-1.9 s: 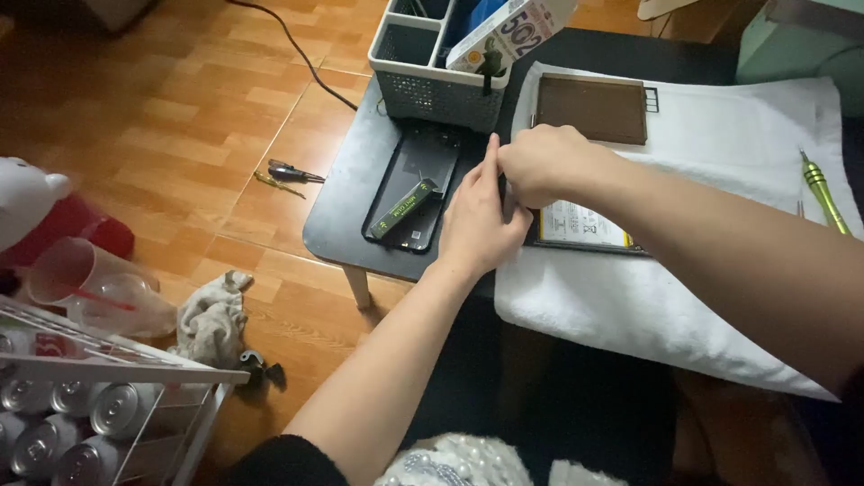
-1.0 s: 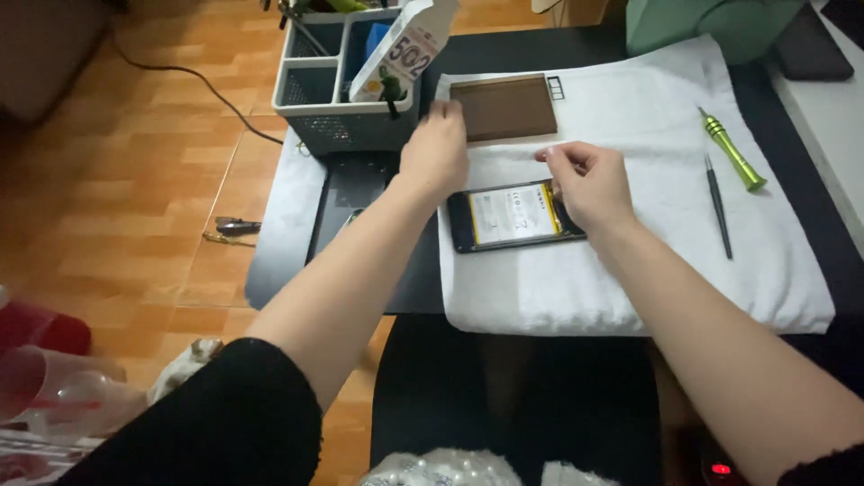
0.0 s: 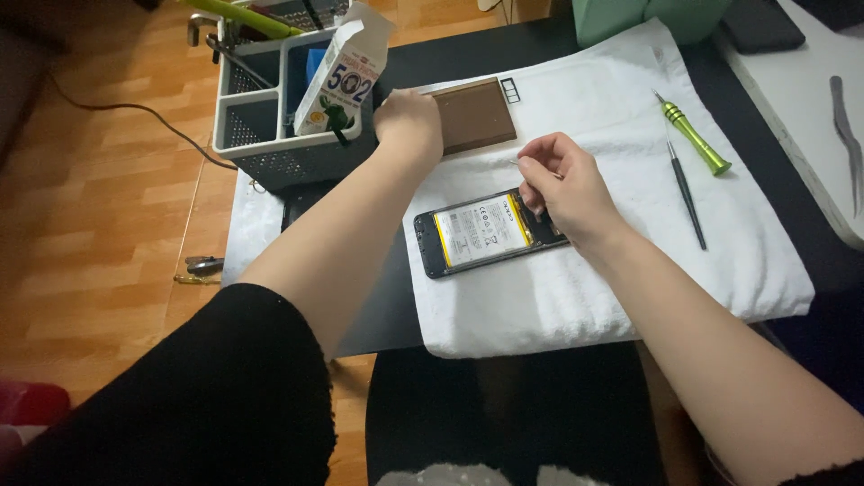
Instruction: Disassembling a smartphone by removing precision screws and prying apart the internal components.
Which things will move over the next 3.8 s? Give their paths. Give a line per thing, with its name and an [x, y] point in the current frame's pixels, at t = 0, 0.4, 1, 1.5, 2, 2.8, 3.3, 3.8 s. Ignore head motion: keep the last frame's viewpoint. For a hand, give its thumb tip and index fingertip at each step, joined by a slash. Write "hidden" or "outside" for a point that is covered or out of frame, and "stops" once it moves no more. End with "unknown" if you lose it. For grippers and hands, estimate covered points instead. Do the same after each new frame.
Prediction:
small silver precision screwdriver: [537, 169] [535, 170] [525, 171] [504, 156] [482, 155] [462, 148] [439, 182] [424, 188]
left hand: [418, 141]/[422, 130] [420, 126]/[411, 121] [412, 124]/[412, 121] [461, 180]/[459, 163] [450, 184]/[440, 165] [437, 178]/[399, 153] [404, 238]/[395, 217] [410, 237]/[395, 217]
right hand: [522, 162]/[524, 161] [520, 165]/[519, 161] [503, 179]/[505, 172] [494, 141]/[499, 161] [468, 138]/[467, 158] [443, 141]/[447, 162] [422, 198]/[430, 207] [414, 202]/[421, 209]

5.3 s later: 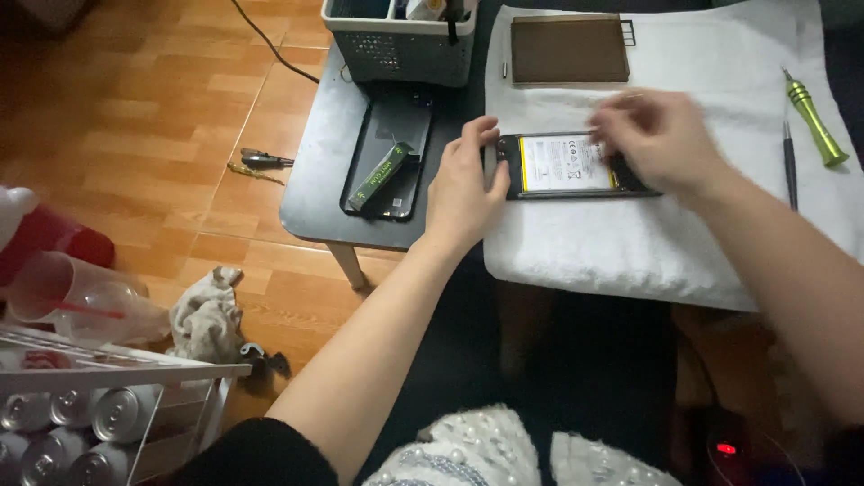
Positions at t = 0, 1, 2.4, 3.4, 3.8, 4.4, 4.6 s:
small silver precision screwdriver: [614, 115] [705, 144] [694, 127] [659, 129] [673, 139] [677, 144] [669, 143]
left hand: [504, 167]/[494, 124] [522, 178]/[528, 131] [601, 179]/[622, 142] [580, 166]/[602, 121] stops
right hand: [594, 116]/[590, 122] [685, 142]/[671, 143] [672, 130]/[657, 131] [650, 128]/[669, 134] [667, 146]/[678, 149] [674, 155]/[685, 146] [664, 157]/[689, 148]

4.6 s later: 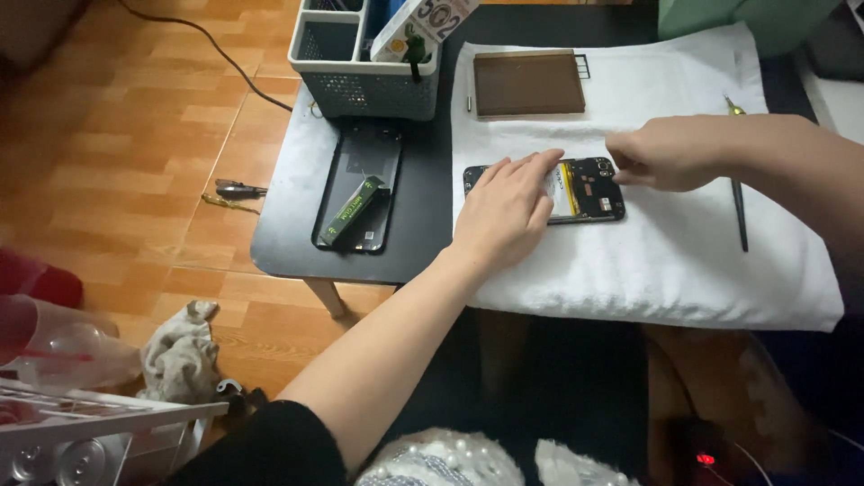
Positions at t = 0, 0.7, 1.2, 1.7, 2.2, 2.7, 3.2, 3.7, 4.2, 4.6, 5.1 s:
small silver precision screwdriver: [622, 169] hidden hidden hidden hidden [620, 161] [630, 150] [640, 139] [651, 128] [662, 125] [662, 126]
left hand: [542, 195]/[559, 155] [548, 197]/[559, 153] [546, 193]/[559, 151] [549, 187]/[557, 150] [553, 178]/[551, 159] [559, 178]/[554, 158] [557, 178]/[553, 155] [537, 137]/[540, 133] [468, 106]/[480, 80] [476, 113]/[488, 82] [489, 111]/[480, 98]
right hand: [619, 182]/[641, 173] [617, 172]/[629, 170] [602, 170]/[637, 170] [600, 158]/[628, 163] [599, 160]/[624, 161] [629, 165]/[626, 161] [616, 171]/[625, 170] [608, 159]/[635, 177] [650, 115]/[647, 136] [657, 114]/[667, 135] [657, 114]/[662, 132]

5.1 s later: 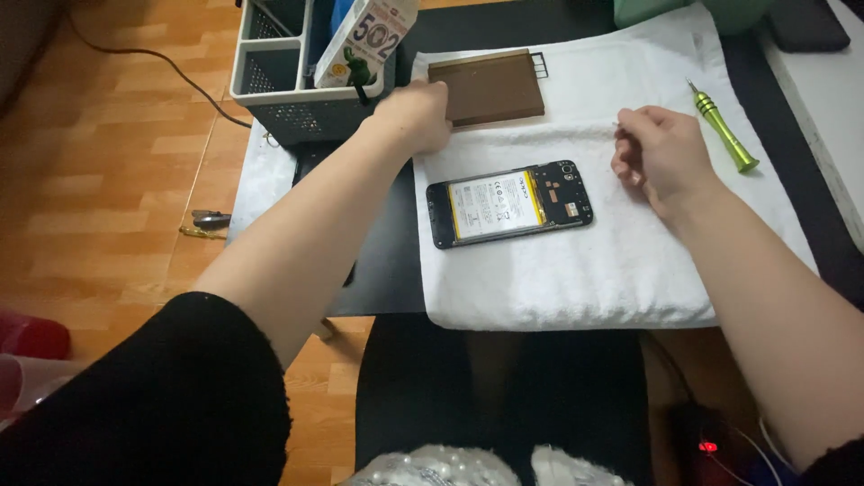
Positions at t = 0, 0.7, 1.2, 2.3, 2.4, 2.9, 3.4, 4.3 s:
small silver precision screwdriver: [624, 128] [602, 120] [510, 152] [526, 143] [526, 145] [611, 134] [609, 152] [437, 187]
left hand: [449, 128]/[439, 114] [463, 148]/[458, 149] [481, 177]/[480, 152] [504, 158]/[494, 133] [503, 161]/[485, 132] [401, 190]/[413, 161] [414, 210]/[421, 173] [395, 212]/[400, 166]
right hand: [617, 117]/[624, 136] [602, 130]/[605, 121] [500, 141]/[494, 149] [516, 129]/[510, 151] [513, 133]/[510, 153] [592, 130]/[593, 149] [594, 150]/[600, 168] [425, 181]/[429, 194]

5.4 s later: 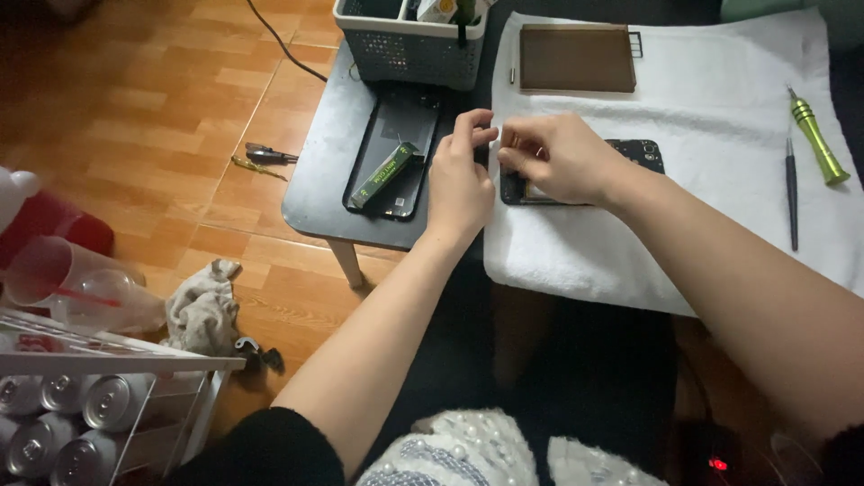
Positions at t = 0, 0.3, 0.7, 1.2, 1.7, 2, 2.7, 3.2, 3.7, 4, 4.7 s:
small silver precision screwdriver: [513, 144] [508, 142] [499, 129] [504, 136] [513, 146] [508, 138] [500, 142] [497, 151] stops
left hand: [473, 165]/[491, 117] [473, 165]/[491, 119] [472, 164]/[492, 125] [476, 164]/[495, 125] [508, 175]/[510, 134] [511, 167]/[511, 137] [505, 160]/[501, 127] [510, 175]/[506, 135] [499, 166]/[503, 122] [500, 167]/[505, 120] [497, 170]/[504, 146]
right hand: [503, 152]/[507, 160] [501, 156]/[510, 163] [492, 139]/[521, 157] [481, 150]/[531, 172] [491, 158]/[510, 179] [503, 151]/[516, 145] [495, 152]/[513, 152] [497, 155]/[513, 157] [501, 156]/[511, 149] [504, 167]/[505, 168] [497, 162]/[507, 160]

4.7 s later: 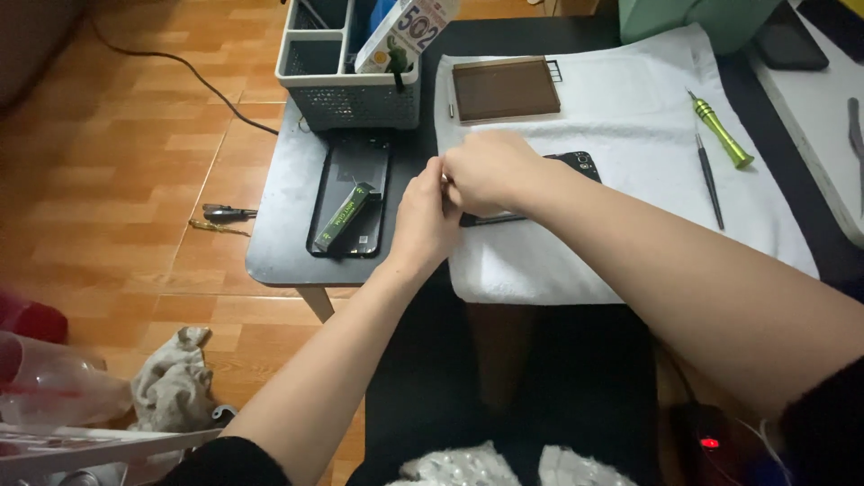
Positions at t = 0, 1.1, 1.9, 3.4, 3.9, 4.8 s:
small silver precision screwdriver: [445, 180] [564, 152] [576, 144] [504, 129] [494, 127] [511, 126]
left hand: [454, 199]/[456, 176] [458, 130]/[462, 105] [454, 131]/[469, 104] [478, 153]/[469, 138] [483, 161]/[467, 130] [491, 161]/[480, 128]
right hand: [452, 192]/[462, 189] [536, 156]/[558, 183] [547, 139]/[581, 166] [491, 132]/[491, 138] [477, 133]/[479, 138] [489, 122]/[496, 141]

